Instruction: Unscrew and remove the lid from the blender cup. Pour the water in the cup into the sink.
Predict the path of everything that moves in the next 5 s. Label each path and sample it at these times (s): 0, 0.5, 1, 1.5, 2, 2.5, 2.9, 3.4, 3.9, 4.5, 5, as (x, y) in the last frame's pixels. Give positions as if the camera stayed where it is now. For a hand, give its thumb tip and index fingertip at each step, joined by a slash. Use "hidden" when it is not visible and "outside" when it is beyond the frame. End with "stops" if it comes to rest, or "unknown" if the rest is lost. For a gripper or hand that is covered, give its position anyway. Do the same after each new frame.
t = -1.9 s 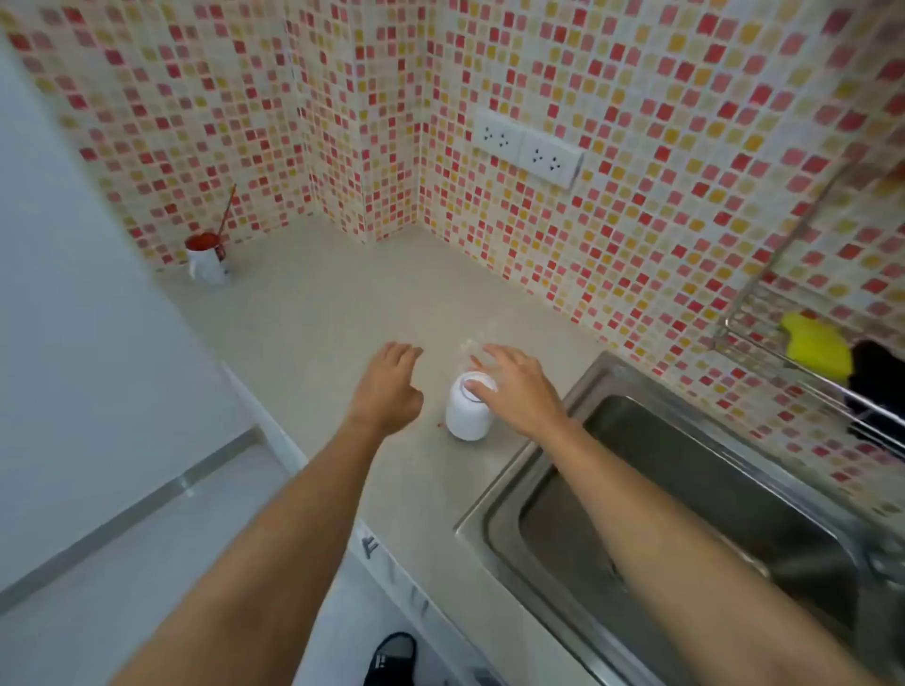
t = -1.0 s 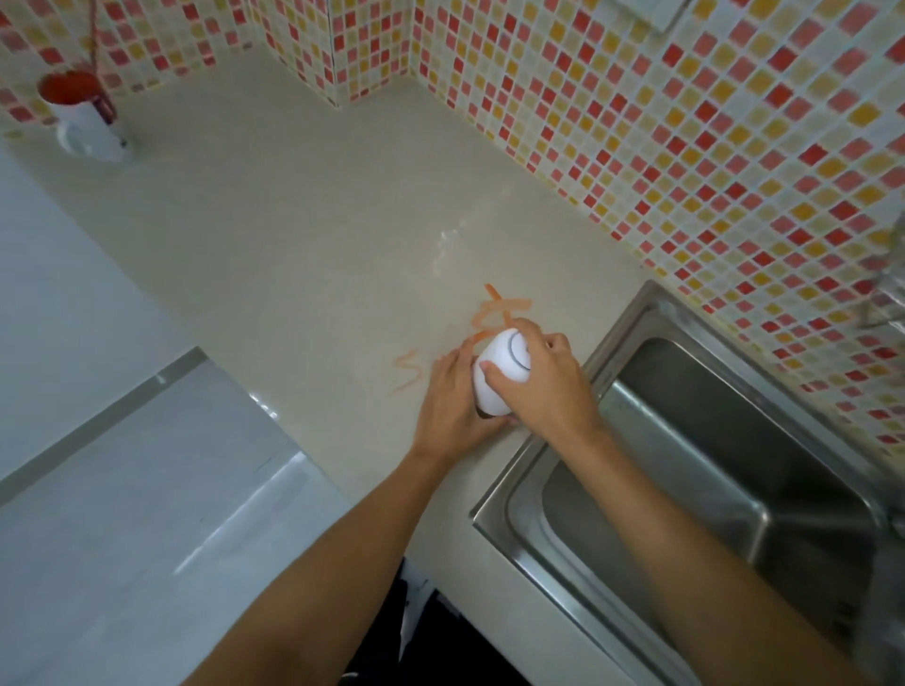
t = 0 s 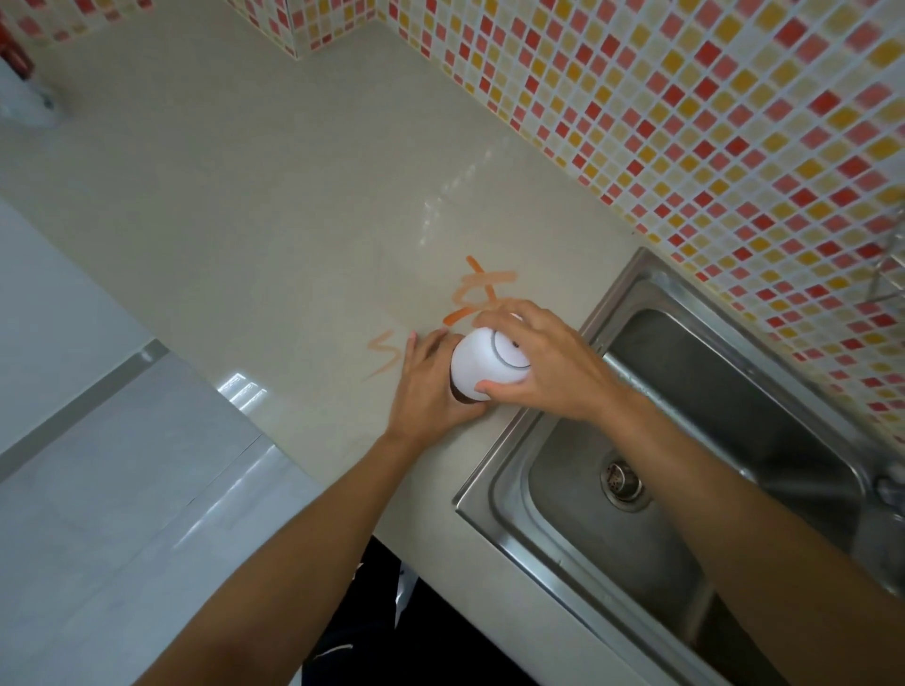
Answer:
white blender lid: (489, 364) (512, 348) (577, 318) (577, 332) (577, 261) (573, 257) stops
clear blender cup: (462, 390) (471, 375) (481, 365) (481, 364) (479, 361) (479, 360) (484, 364) (632, 488) (652, 512) (663, 509) (669, 502)
left hand: (494, 395)/(466, 337) (495, 397)/(461, 339) (504, 400)/(459, 334) (501, 394)/(458, 341) (499, 389)/(459, 335) (499, 387)/(458, 335) (507, 398)/(466, 349) (648, 537)/(632, 458) (636, 545)/(639, 483) (630, 530)/(674, 483) (621, 485)/(686, 481)
right hand: (479, 386)/(474, 319) (515, 374)/(506, 298) (584, 319)/(620, 302) (585, 342)/(576, 337) (541, 282)/(601, 251) (539, 290)/(597, 252) (582, 362)/(604, 332) (702, 612)/(712, 587) (684, 624)/(698, 600) (693, 635)/(690, 604) (690, 635)/(684, 606)

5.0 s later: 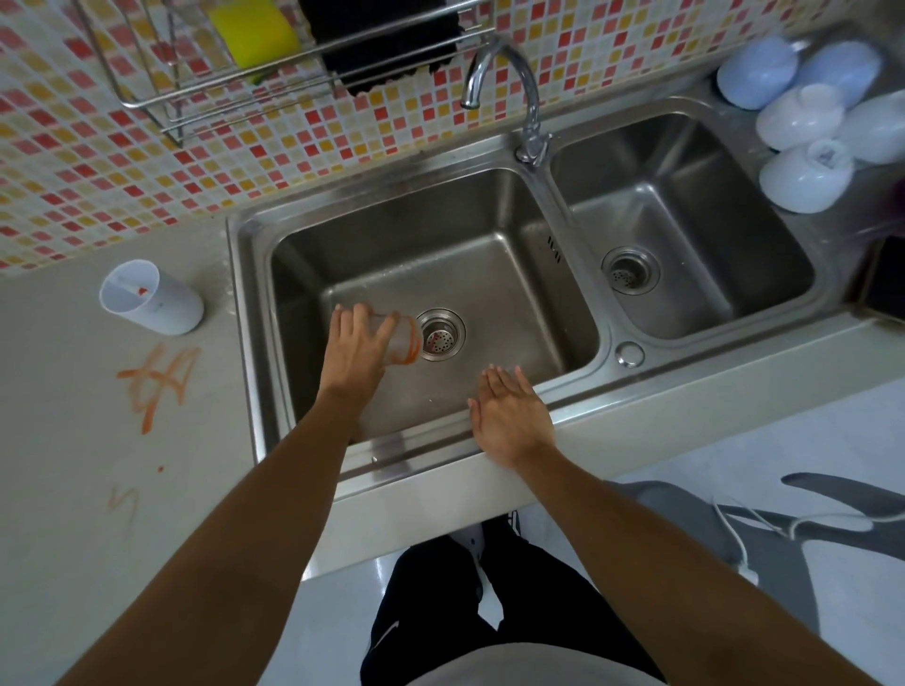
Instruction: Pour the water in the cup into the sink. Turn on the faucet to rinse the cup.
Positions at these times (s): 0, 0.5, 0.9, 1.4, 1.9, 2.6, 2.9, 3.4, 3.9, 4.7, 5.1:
clear blender cup: (397, 339) (373, 346) (359, 357) (449, 204) (465, 157) (471, 154) (475, 157) (477, 163) (488, 155) (485, 152) (484, 164)
left hand: (361, 369)/(384, 317) (367, 377)/(353, 329) (373, 385)/(342, 327) (472, 241)/(432, 188) (490, 184)/(449, 138) (500, 184)/(450, 132) (506, 184)/(457, 136) (508, 191)/(459, 139) (526, 175)/(469, 136) (524, 169)/(463, 136) (521, 181)/(473, 157)
right hand: (474, 396)/(488, 374) (472, 397)/(484, 372) (470, 399)/(480, 402) (554, 161)/(563, 155) (534, 143)/(528, 156) (520, 155)/(518, 161) (520, 156)/(516, 158) (551, 136)/(543, 139) (569, 260)/(564, 233) (578, 260)/(565, 236) (580, 257)/(564, 239)

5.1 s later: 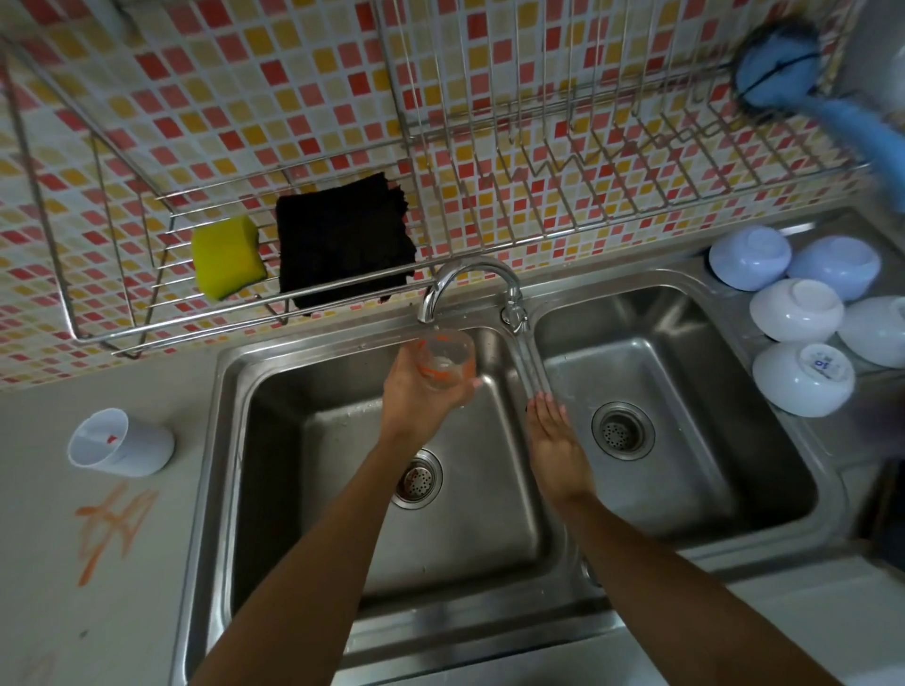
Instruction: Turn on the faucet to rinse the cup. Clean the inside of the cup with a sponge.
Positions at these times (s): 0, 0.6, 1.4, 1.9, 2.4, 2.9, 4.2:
clear blender cup: (444, 359) (460, 378) (416, 462) (403, 453) (354, 479) (211, 474) (236, 433)
yellow and green sponge: (228, 256) (228, 256) (228, 256) (228, 256) (228, 256) (228, 256) (270, 447)
left hand: (478, 382)/(436, 349) (486, 398)/(450, 361) (420, 480)/(416, 430) (388, 463)/(414, 425) (389, 503)/(344, 456) (259, 492)/(193, 439) (253, 468)/(220, 398)
right hand: (552, 440)/(541, 410) (548, 439)/(536, 409) (544, 441)/(535, 407) (546, 440)/(537, 406) (531, 431)/(528, 408) (212, 391)/(200, 359) (280, 468)/(242, 430)

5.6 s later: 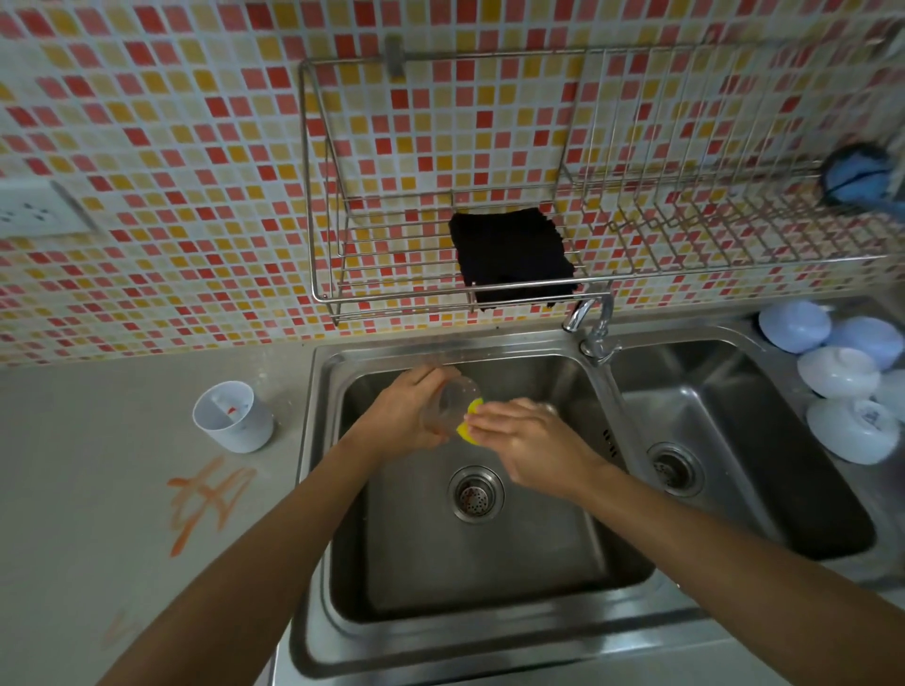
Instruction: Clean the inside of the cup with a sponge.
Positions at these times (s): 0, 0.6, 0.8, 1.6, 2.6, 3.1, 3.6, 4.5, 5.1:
clear blender cup: (455, 403) (457, 390) (454, 391) (441, 382) (455, 384) (452, 370) (446, 371) (460, 394) (456, 389)
yellow and green sponge: (474, 423) (466, 399) (470, 413) (447, 404) (468, 400) (463, 382) (462, 381) (462, 412) (465, 406)
left hand: (449, 439)/(459, 374) (458, 423)/(466, 359) (452, 425)/(462, 362) (449, 415)/(440, 351) (461, 417)/(465, 354) (473, 408)/(437, 341) (458, 399)/(443, 342) (454, 425)/(454, 360) (460, 417)/(455, 355)
right hand: (504, 455)/(471, 438) (497, 431)/(469, 415) (488, 436)/(467, 416) (472, 429)/(444, 407) (481, 415)/(470, 408) (468, 397)/(467, 392) (487, 405)/(459, 390) (483, 424)/(457, 414) (471, 420)/(464, 413)

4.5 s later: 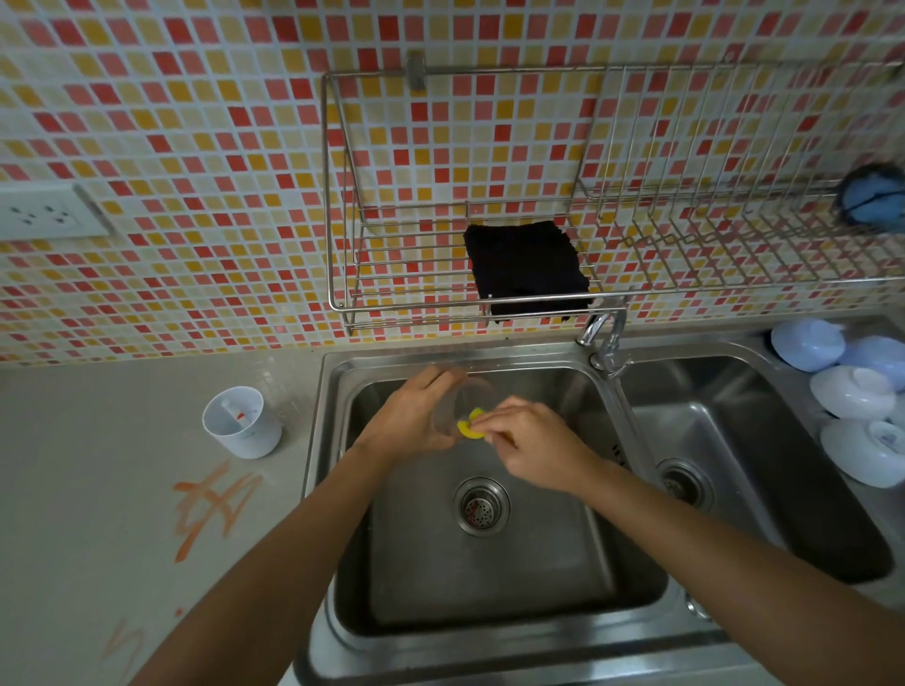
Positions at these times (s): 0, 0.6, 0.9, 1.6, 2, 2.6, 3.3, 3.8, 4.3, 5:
clear blender cup: (471, 406) (468, 401) (464, 384) (470, 392) (471, 391) (465, 386) (472, 400) (472, 401) (473, 390) (471, 404)
yellow and green sponge: (474, 424) (476, 418) (474, 399) (490, 380) (489, 384) (477, 394) (479, 390) (480, 385) (489, 380) (483, 423)
left hand: (464, 437)/(466, 371) (472, 429)/(467, 367) (484, 424)/(455, 351) (484, 428)/(474, 362) (487, 425)/(478, 356) (489, 424)/(460, 345) (481, 440)/(473, 371) (481, 439)/(479, 370) (476, 424)/(477, 356) (468, 439)/(472, 370)
right hand: (495, 437)/(468, 426) (483, 433)/(475, 426) (479, 407)/(478, 400) (519, 399)/(495, 388) (519, 412)/(494, 398) (492, 406)/(486, 396) (503, 405)/(488, 403) (505, 406)/(487, 396) (520, 408)/(495, 397) (504, 429)/(479, 424)

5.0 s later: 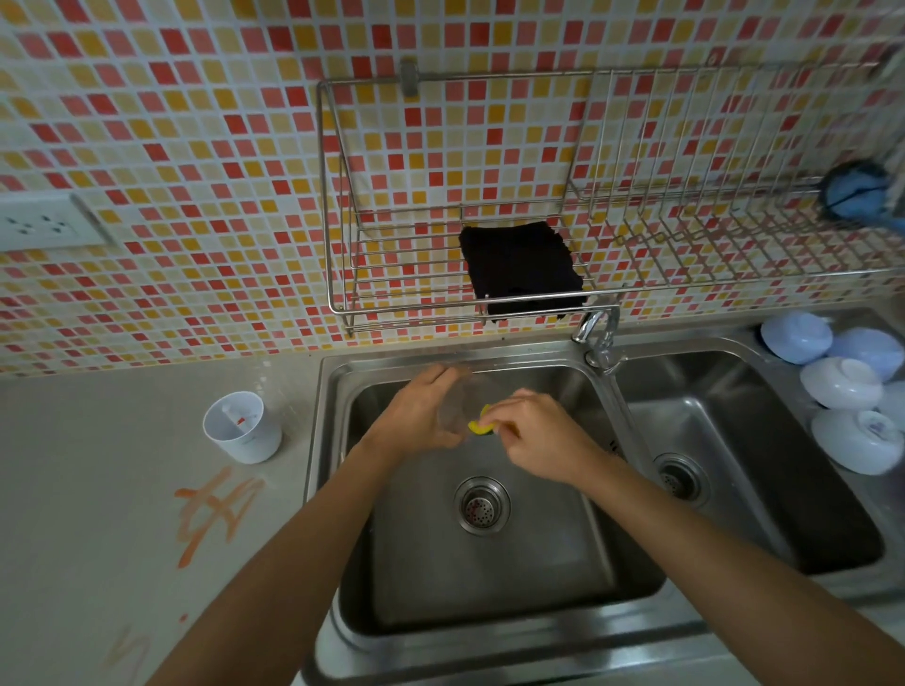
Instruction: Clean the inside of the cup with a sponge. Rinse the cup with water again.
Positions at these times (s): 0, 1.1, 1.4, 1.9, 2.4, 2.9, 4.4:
clear blender cup: (470, 403) (452, 402) (454, 406) (453, 415) (436, 417) (416, 396) (553, 382)
yellow and green sponge: (482, 421) (505, 418) (514, 411) (527, 400) (532, 395) (420, 242) (412, 268)
left hand: (468, 437)/(469, 369) (460, 437)/(450, 367) (459, 439)/(450, 372) (460, 448)/(449, 384) (449, 449)/(430, 382) (439, 425)/(404, 354) (578, 416)/(539, 359)
right hand: (503, 426)/(478, 422) (521, 431)/(501, 426) (541, 420)/(517, 407) (527, 410)/(525, 391) (526, 390)/(522, 372) (403, 240)/(419, 236) (625, 360)/(623, 372)

